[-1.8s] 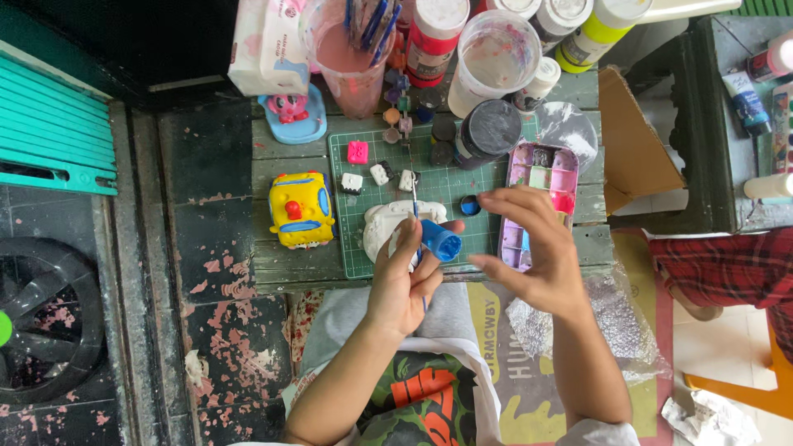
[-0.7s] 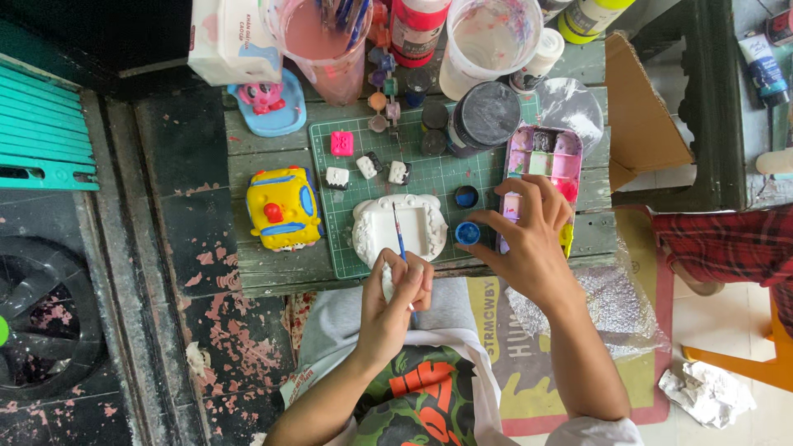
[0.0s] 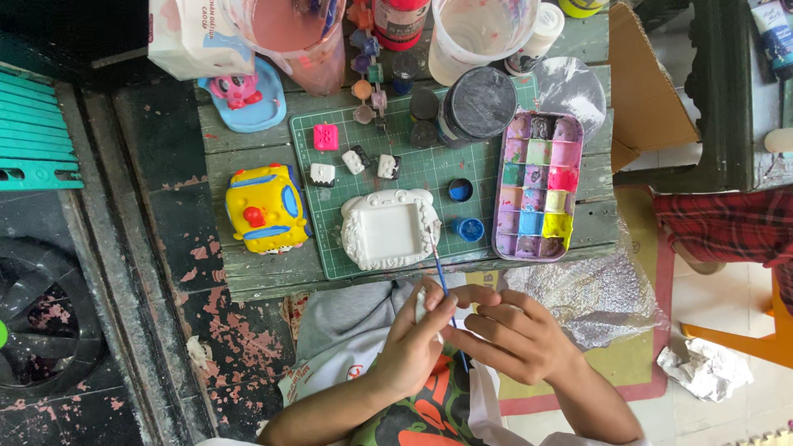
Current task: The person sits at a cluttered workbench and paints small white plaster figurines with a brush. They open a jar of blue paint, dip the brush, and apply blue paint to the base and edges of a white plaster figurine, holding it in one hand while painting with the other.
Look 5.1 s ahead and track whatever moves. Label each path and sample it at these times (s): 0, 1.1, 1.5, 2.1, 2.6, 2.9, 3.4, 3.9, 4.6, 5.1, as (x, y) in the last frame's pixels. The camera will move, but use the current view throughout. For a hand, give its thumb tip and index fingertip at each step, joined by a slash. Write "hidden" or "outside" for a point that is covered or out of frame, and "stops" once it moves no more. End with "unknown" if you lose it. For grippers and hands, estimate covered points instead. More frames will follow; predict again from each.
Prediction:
thin blue paintbrush: (446, 295) (518, 269) (508, 265) (503, 258) (503, 256) (498, 258) (500, 255) (498, 255) stops
small white tissue wad: (421, 305) (456, 235) stops
left hand: (446, 300)/(436, 307) (461, 243)/(459, 216) (460, 243)/(457, 221) stops
right hand: (475, 345)/(453, 328) (522, 267)/(518, 261) (510, 258)/(508, 255) (506, 253)/(501, 248) (503, 249)/(501, 243) (500, 254)/(494, 246) (498, 253)/(495, 243) (494, 252)/(493, 241) stops

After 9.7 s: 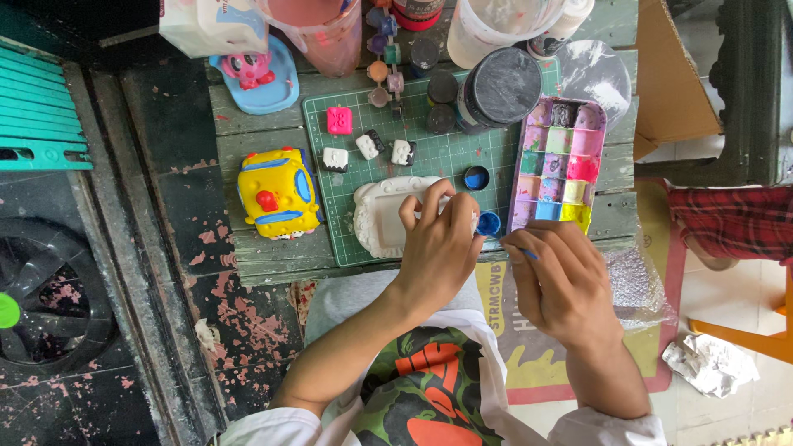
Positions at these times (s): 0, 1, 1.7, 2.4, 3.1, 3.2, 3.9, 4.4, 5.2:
thin blue paintbrush: (518, 245) (521, 250) (531, 241) (534, 243) (523, 248) (522, 245) (525, 252) (528, 251) (536, 246)
right hand: (518, 242)/(517, 234) (521, 251)/(520, 239) (530, 241)/(524, 235) (534, 241)/(529, 236) (525, 250)/(521, 241) (524, 249)/(521, 239) (532, 260)/(525, 247) (534, 257)/(527, 244) (537, 251)/(532, 243)

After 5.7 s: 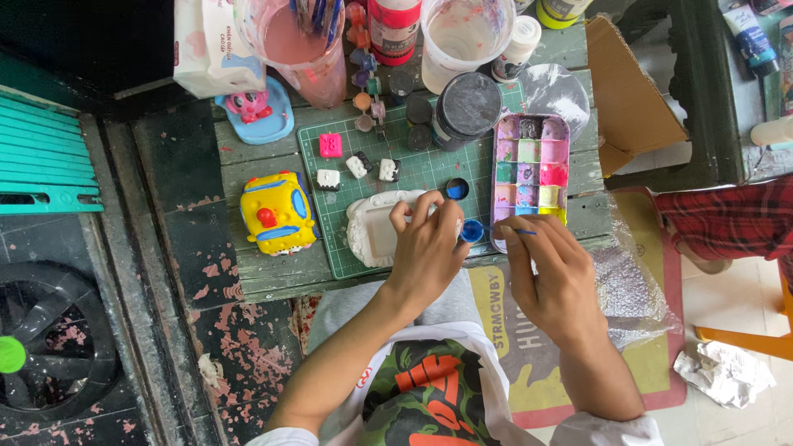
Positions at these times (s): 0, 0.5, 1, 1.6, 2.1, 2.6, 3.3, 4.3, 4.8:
thin blue paintbrush: (511, 230) (504, 255) (501, 259) (506, 256) (500, 253) (504, 250) (511, 246) (507, 251) (499, 253)
right hand: (511, 234)/(504, 230) (507, 260)/(503, 247) (506, 264)/(499, 252) (510, 259)/(506, 248) (504, 257)/(500, 245) (509, 251)/(502, 240) (515, 248)/(507, 241) (512, 253)/(505, 242) (504, 260)/(497, 241)

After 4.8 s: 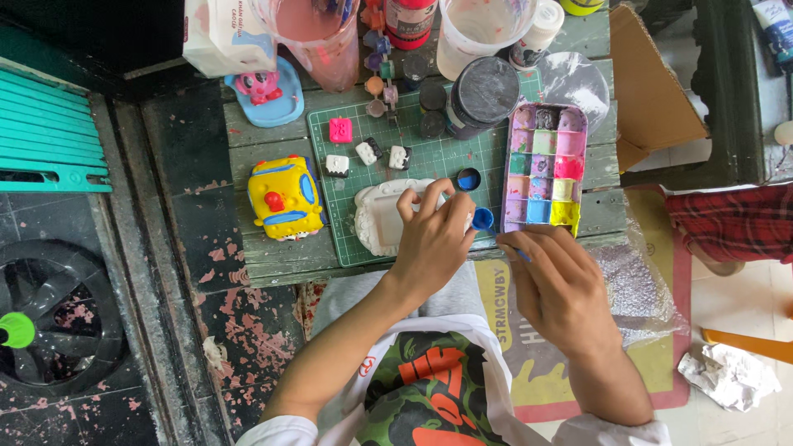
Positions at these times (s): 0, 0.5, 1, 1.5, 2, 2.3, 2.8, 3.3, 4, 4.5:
thin blue paintbrush: (512, 245) (516, 237) (519, 235) (522, 234) (526, 233) (551, 227) (523, 241) stops
right hand: (517, 253)/(511, 233) (521, 241)/(513, 224) (523, 241)/(515, 227) (525, 241)/(517, 229) (529, 237)/(523, 227) (558, 227)/(550, 224) (531, 250)/(522, 233) (525, 253)/(517, 234) stops

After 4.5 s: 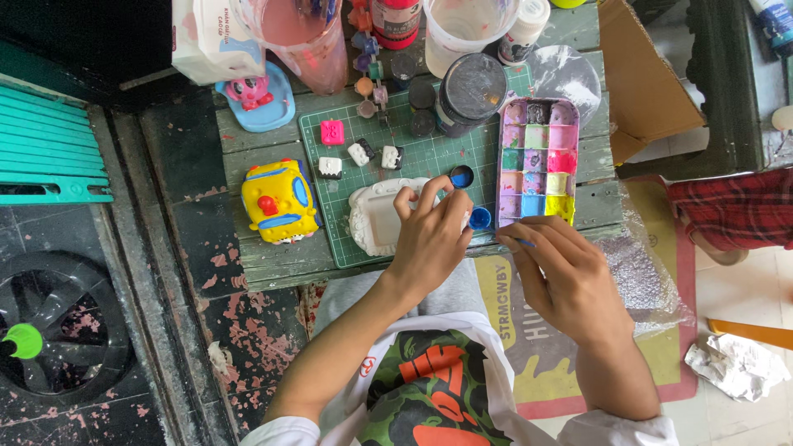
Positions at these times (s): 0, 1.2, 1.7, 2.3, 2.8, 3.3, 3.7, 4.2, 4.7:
thin blue paintbrush: (513, 237) (552, 220) (550, 226) (534, 232) (539, 232) (550, 239) (552, 240) (545, 246) (548, 248)
right hand: (518, 246)/(508, 231) (569, 220)/(559, 213) (566, 227)/(554, 221) (552, 233)/(539, 225) (558, 235)/(544, 225) (574, 241)/(558, 232) (571, 239)/(558, 234) (565, 252)/(548, 240) (567, 259)/(550, 246)

